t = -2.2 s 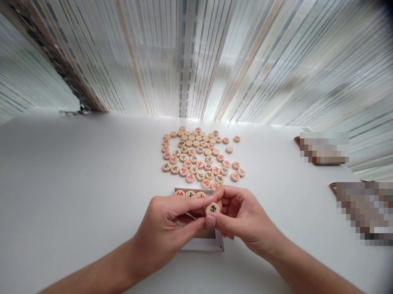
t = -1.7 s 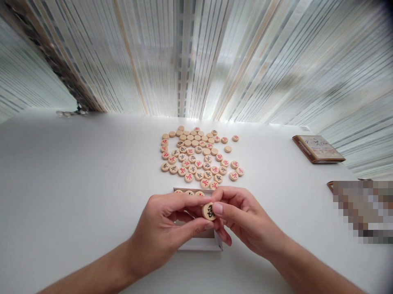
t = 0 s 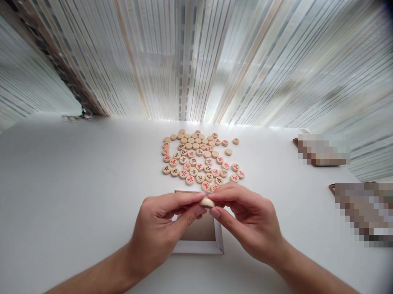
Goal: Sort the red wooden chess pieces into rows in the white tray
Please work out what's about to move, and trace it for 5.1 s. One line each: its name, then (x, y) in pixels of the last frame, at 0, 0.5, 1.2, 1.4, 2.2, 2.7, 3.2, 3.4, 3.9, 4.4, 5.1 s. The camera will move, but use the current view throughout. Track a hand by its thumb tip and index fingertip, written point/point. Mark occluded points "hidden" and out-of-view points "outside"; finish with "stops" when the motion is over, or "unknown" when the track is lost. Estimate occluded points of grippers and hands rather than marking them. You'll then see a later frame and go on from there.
round wooden chess piece with black character: (208, 203) (207, 204) (207, 201) (207, 200) (209, 204) (210, 210) (210, 213) (208, 211) (214, 224) (213, 221) (213, 221)
left hand: (201, 208)/(210, 197) (204, 212)/(206, 197) (206, 207)/(209, 192) (205, 206)/(212, 192) (206, 212)/(214, 193) (210, 223)/(223, 199) (209, 223)/(218, 203) (210, 223)/(214, 202) (217, 242)/(222, 220) (216, 234)/(227, 209) (216, 234)/(227, 210)
right hand: (212, 210)/(207, 199) (210, 209)/(205, 196) (214, 203)/(205, 192) (211, 206)/(207, 193) (207, 211)/(208, 207) (203, 227)/(209, 208) (211, 206)/(210, 218) (211, 212)/(206, 215) (209, 244)/(213, 225) (214, 217)/(213, 223) (215, 228)/(215, 224)

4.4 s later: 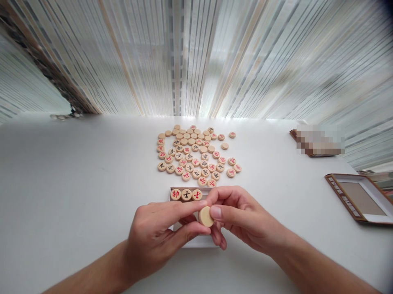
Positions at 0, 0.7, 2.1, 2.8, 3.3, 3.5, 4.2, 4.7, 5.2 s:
round wooden chess piece with black character: (206, 216) (207, 217) (211, 189) (207, 197) stops
round wooden chess piece with black character: (176, 143) (176, 143) (176, 143) (176, 143) (176, 143) (176, 143) hidden hidden (210, 188)
left hand: (211, 229)/(220, 204) (211, 229)/(220, 205) (181, 184)/(186, 188) (181, 182)/(185, 183) (181, 182)/(185, 183) (180, 182)/(185, 184) (156, 160)/(162, 164) (154, 161)/(161, 165) (180, 182)/(184, 183)
right hand: (207, 213)/(208, 218) (208, 224)/(210, 219) (213, 197)/(211, 191) (210, 201)/(207, 199) (209, 200)/(206, 199) (210, 202)/(205, 198) (180, 147)/(183, 148) (171, 141)/(175, 139) (204, 196)/(205, 185)

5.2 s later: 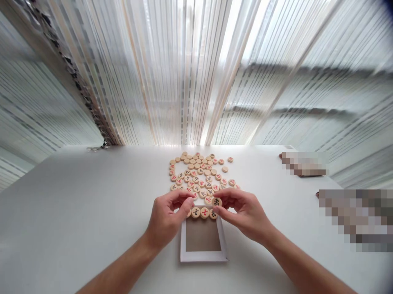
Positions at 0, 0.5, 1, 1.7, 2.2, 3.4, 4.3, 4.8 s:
round wooden chess piece with black character: (217, 203) (215, 213) (212, 214) (213, 217) (213, 212) (216, 222) (219, 223) (214, 215)
left hand: (194, 199)/(197, 200) (214, 219)/(217, 216) (213, 219)/(214, 218) (213, 222)/(219, 221) (213, 218)/(215, 206) (220, 232)/(227, 221) (218, 235)/(226, 223) (213, 227)/(219, 211)
right hand: (213, 210)/(213, 201) (214, 224)/(209, 211) (213, 220)/(209, 217) (212, 226)/(215, 217) (214, 219)/(207, 201) (213, 230)/(219, 229) (214, 241)/(220, 231) (216, 219)/(209, 214)

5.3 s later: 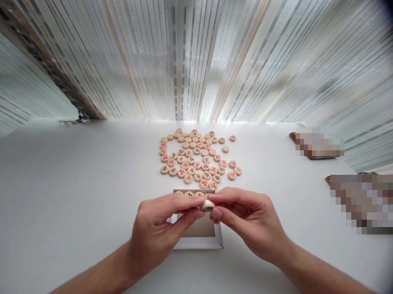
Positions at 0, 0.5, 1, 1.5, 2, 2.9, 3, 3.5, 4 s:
round wooden chess piece with black character: (208, 206) (207, 208) (207, 207) (206, 203) (208, 207) (211, 217) stops
left hand: (199, 211)/(211, 202) (203, 216)/(209, 199) (206, 215)/(209, 198) (204, 207)/(208, 194) (208, 219)/(211, 196) (215, 223)/(223, 215) (213, 222)/(221, 208) stops
right hand: (211, 213)/(208, 199) (211, 210)/(206, 198) (210, 207)/(203, 191) (210, 209)/(205, 197) (210, 207)/(211, 213) (206, 216)/(214, 222) (209, 209)/(212, 220) (207, 238)/(215, 220) (210, 222)/(213, 220)

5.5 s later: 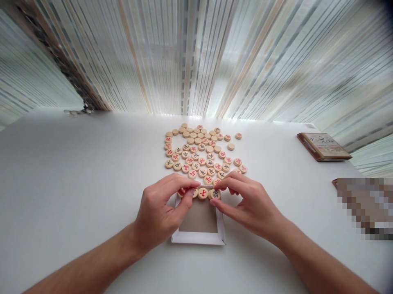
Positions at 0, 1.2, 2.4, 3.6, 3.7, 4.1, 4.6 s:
round wooden chess piece with red character: hidden hidden hidden (207, 139) (217, 140) (227, 165) (224, 172)
left hand: (192, 187)/(200, 188) (187, 183)/(194, 182) (162, 158)/(169, 158) (161, 155)/(167, 156) (162, 156)/(168, 157) (169, 164)/(175, 166) (176, 173)/(184, 176)
right hand: (216, 198)/(216, 194) (216, 197)/(216, 195) (226, 163)/(225, 169) (205, 140)/(206, 139) (214, 142)/(213, 142) (224, 167)/(221, 161) (222, 177)/(223, 166)

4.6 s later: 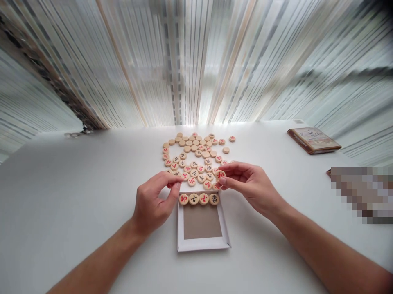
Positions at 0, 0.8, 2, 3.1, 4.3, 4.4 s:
round wooden chess piece with red character: (220, 176) (208, 204) (209, 207) (208, 200) (209, 209) (209, 209)
left hand: (176, 181)/(184, 183) (206, 210)/(210, 198) (205, 211)/(213, 204) (207, 209)/(210, 194) (211, 217)/(216, 203) (211, 217)/(216, 200)
right hand: (219, 181)/(219, 170) (209, 219)/(208, 201) (206, 216)/(207, 206) (208, 209)/(201, 193) (209, 212)/(202, 210) (209, 215)/(203, 210)

